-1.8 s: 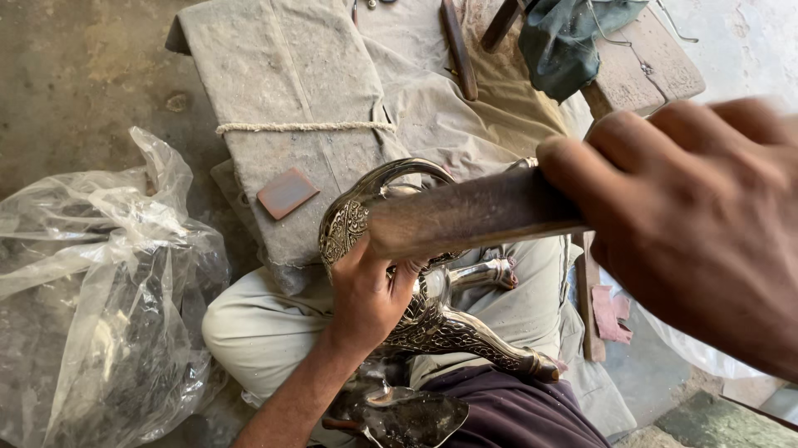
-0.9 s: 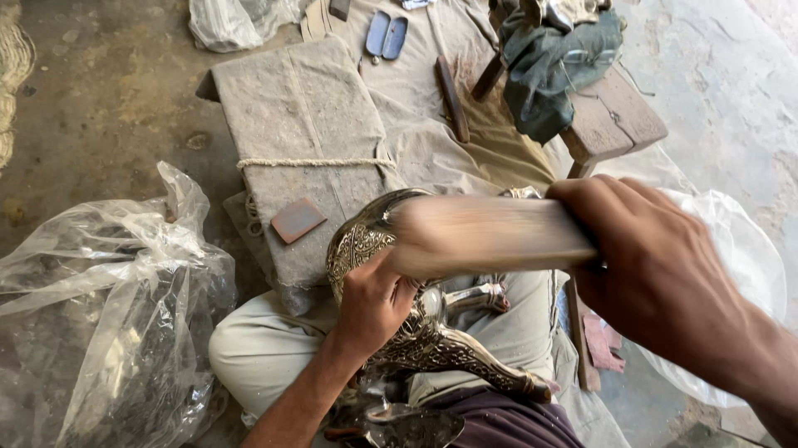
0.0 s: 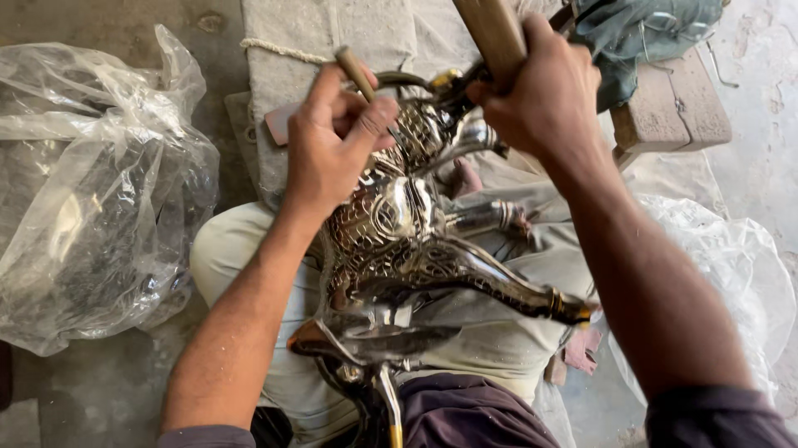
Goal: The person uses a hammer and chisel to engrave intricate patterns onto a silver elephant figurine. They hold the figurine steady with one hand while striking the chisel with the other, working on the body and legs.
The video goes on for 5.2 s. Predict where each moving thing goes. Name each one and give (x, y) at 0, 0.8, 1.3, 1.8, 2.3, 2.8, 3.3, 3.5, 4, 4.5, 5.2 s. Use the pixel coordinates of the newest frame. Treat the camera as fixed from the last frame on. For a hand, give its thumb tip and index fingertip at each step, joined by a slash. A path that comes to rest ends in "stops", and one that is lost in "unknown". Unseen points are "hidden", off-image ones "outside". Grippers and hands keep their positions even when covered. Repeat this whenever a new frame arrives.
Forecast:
flat wooden mallet stick: (505, 50) (533, 56) (602, 26) (549, 39) (594, 42) (571, 66) (610, 81) (608, 84) (573, 91) (578, 96) (595, 117)
small metal chisel: (368, 90) (392, 85) (388, 104) (389, 111) (399, 114) (407, 109) (413, 121) (416, 119) (422, 113) (432, 120) (441, 122)
left hand: (388, 95)/(380, 83) (414, 97)/(392, 89) (408, 112)/(392, 111) (414, 123)/(396, 121) (418, 121)/(405, 115) (425, 127)/(413, 114) (426, 126)/(417, 114) (428, 132)/(422, 109) (434, 130)/(429, 97) (438, 138)/(442, 108) (443, 147)/(445, 120)
right hand: (475, 92)/(516, 44) (529, 99)/(548, 47) (579, 22)/outside (562, 42)/(548, 0) (568, 51)/(553, 5) (578, 79)/(566, 43) (593, 88)/(593, 44) (590, 85)/(588, 43) (571, 105)/(578, 64) (588, 100)/(594, 74) (588, 130)/(599, 81)

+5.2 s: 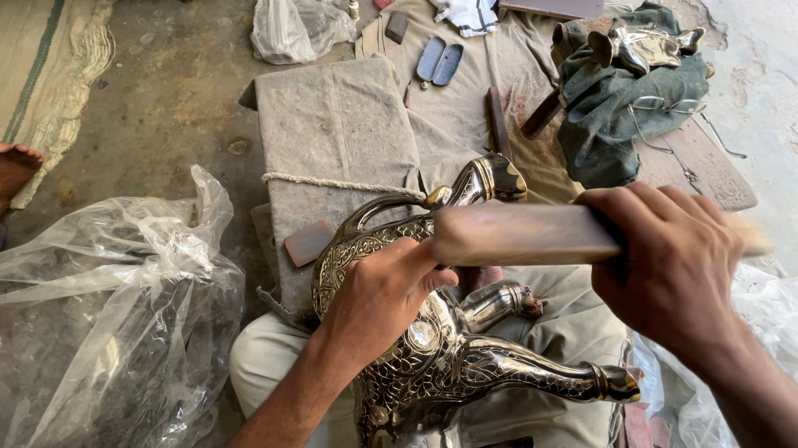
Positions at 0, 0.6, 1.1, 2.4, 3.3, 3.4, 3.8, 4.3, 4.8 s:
flat wooden mallet stick: (598, 234) (598, 237) (608, 247) (646, 312) (550, 342) (561, 333) (567, 326) (581, 342) (563, 357)
small metal chisel: (445, 256) (453, 259) (456, 249) (369, 387) (458, 263) stops
engraved silver elephant figurine: (411, 339) (411, 339) (411, 339) (394, 331) (394, 341) stops
left hand: (453, 275)/(450, 248) (460, 277)/(465, 238) (460, 274)/(460, 240) (373, 407)/(373, 406) (448, 290)/(466, 238) (448, 288)/(463, 238) (447, 288)/(465, 242) stops
right hand: (595, 245)/(593, 202) (595, 244)/(602, 210) (605, 264)/(609, 225) (607, 326)/(633, 309) (542, 388)/(565, 322) (547, 376)/(578, 301) (552, 388)/(562, 306) (565, 398)/(587, 311) (564, 405)/(581, 321)

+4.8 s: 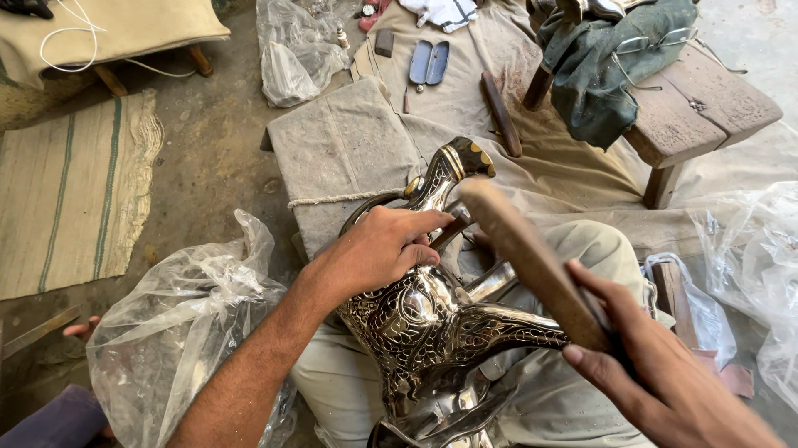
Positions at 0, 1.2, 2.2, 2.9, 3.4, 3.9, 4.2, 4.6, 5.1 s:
flat wooden mallet stick: (567, 302) (588, 292) (557, 311) (560, 328) (584, 319) (581, 327) (570, 320) (544, 306) (573, 296)
small metal chisel: (446, 234) (438, 239) (447, 244) (450, 244) (455, 252) (431, 233) (433, 239) (435, 241) (439, 243)
left hand: (441, 257)/(448, 217) (431, 260)/(440, 226) (439, 267)/(446, 233) (438, 266)/(455, 230) (432, 256)/(467, 242) (432, 257)/(436, 219) (428, 259)/(437, 222) (425, 261)/(437, 229) (427, 261)/(437, 232)
right hand: (573, 347)/(582, 266) (571, 345)/(605, 253) (567, 360)/(582, 268) (565, 382)/(575, 285) (564, 372)/(601, 294) (575, 385)/(600, 298) (566, 365)/(591, 279) (563, 359)/(579, 265) (569, 365)/(588, 272)

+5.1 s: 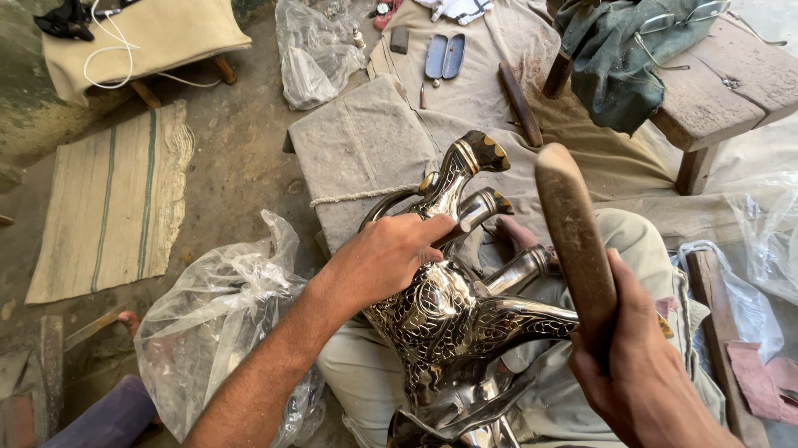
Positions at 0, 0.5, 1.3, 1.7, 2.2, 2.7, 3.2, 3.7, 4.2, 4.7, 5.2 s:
flat wooden mallet stick: (592, 284) (575, 313) (591, 299) (578, 279) (561, 232) (563, 202) (568, 154) (551, 200) (580, 150) (559, 180) (550, 210)
small metal chisel: (449, 236) (451, 235) (422, 232) (419, 228) (421, 228) (420, 232) stops
left hand: (438, 255)/(447, 226) (441, 258)/(444, 229) (424, 255)/(426, 219) (423, 251)/(418, 217) (420, 249)/(416, 223) (423, 253)/(419, 224) (421, 257)/(414, 229) (422, 258)/(418, 220) stops
right hand: (592, 355)/(607, 258) (583, 366)/(594, 265) (585, 358)/(609, 269) (581, 329)/(594, 237) (589, 260)/(567, 191) (576, 212)/(565, 179) (552, 215)/(550, 181) (556, 213)/(551, 182) (562, 223)/(553, 189) stops

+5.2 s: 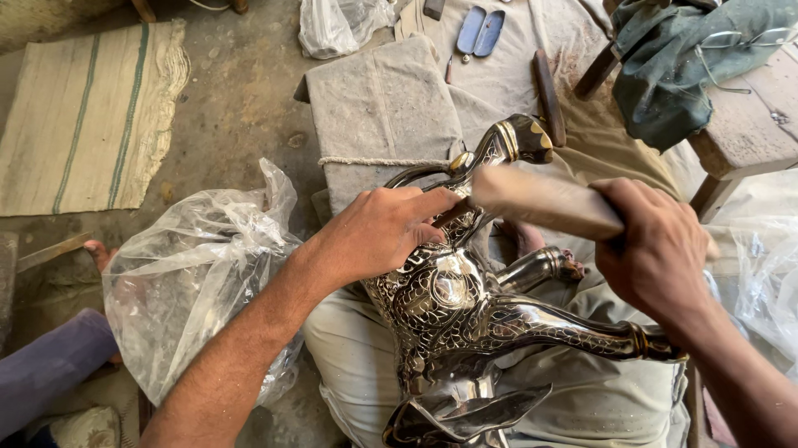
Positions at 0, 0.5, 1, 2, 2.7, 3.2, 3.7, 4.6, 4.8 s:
flat wooden mallet stick: (589, 213) (603, 194) (609, 210) (596, 170) (583, 198) (606, 188) (588, 140) (584, 186) (583, 191)
small metal chisel: (450, 214) (452, 214) (434, 203) (437, 208) (434, 214) (428, 201) (430, 207) (425, 214) (426, 217)
left hand: (447, 238)/(455, 197) (448, 237)/(457, 198) (439, 233)/(433, 194) (441, 231)/(439, 194) (441, 229)/(442, 192) (435, 227)/(425, 197) (437, 232)/(428, 197) stops
right hand: (597, 232)/(601, 196) (607, 232)/(602, 193) (624, 220)/(608, 188) (586, 203)/(591, 171) (592, 207)/(591, 167) (621, 202)/(607, 169) (590, 191)/(587, 150) (588, 197)/(574, 160) (584, 201)/(577, 166)

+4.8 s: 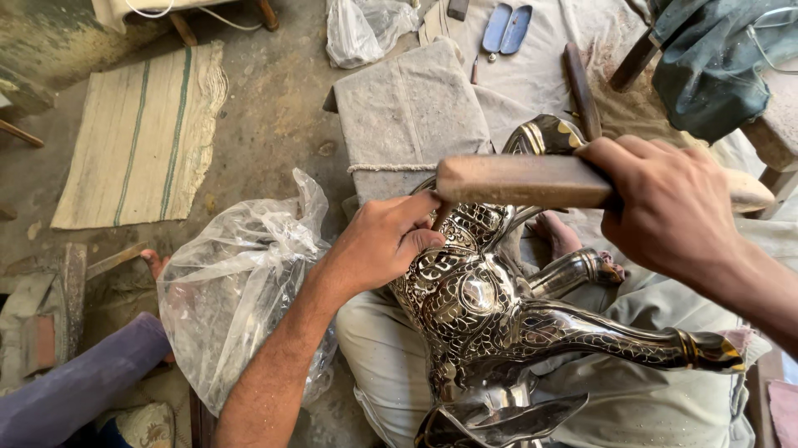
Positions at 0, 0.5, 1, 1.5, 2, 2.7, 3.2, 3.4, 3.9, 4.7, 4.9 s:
flat wooden mallet stick: (602, 184) (619, 185) (637, 170) (645, 195) (653, 207) (729, 297) (698, 358) (707, 353) (722, 235) (724, 198) (653, 222)
small metal chisel: (440, 217) (439, 214) (489, 213) (491, 216) (488, 217) (408, 359) (433, 399) (469, 377) (373, 243) (487, 234) (488, 238)
engraved silver elephant figurine: (466, 302) (466, 302) (466, 302) (466, 302) (466, 302) (444, 306) (448, 311) (457, 310) (435, 319) stops
left hand: (451, 235)/(442, 200) (447, 236)/(435, 210) (476, 232)/(489, 198) (478, 234)/(492, 196) (466, 232)/(489, 203) (413, 376)/(425, 373) (423, 410)/(423, 398) (458, 388)/(456, 380) (402, 256)/(384, 239) (470, 249)/(491, 215) (462, 249)/(491, 223)
right hand: (604, 194)/(595, 158) (623, 195)/(611, 167) (653, 187)/(647, 150) (650, 209)/(656, 172) (669, 234)/(670, 194) (694, 326)/(695, 309) (662, 376)/(658, 356) (666, 362)/(659, 355) (679, 283)/(706, 245) (666, 262)/(704, 206) (654, 249)/(669, 197)

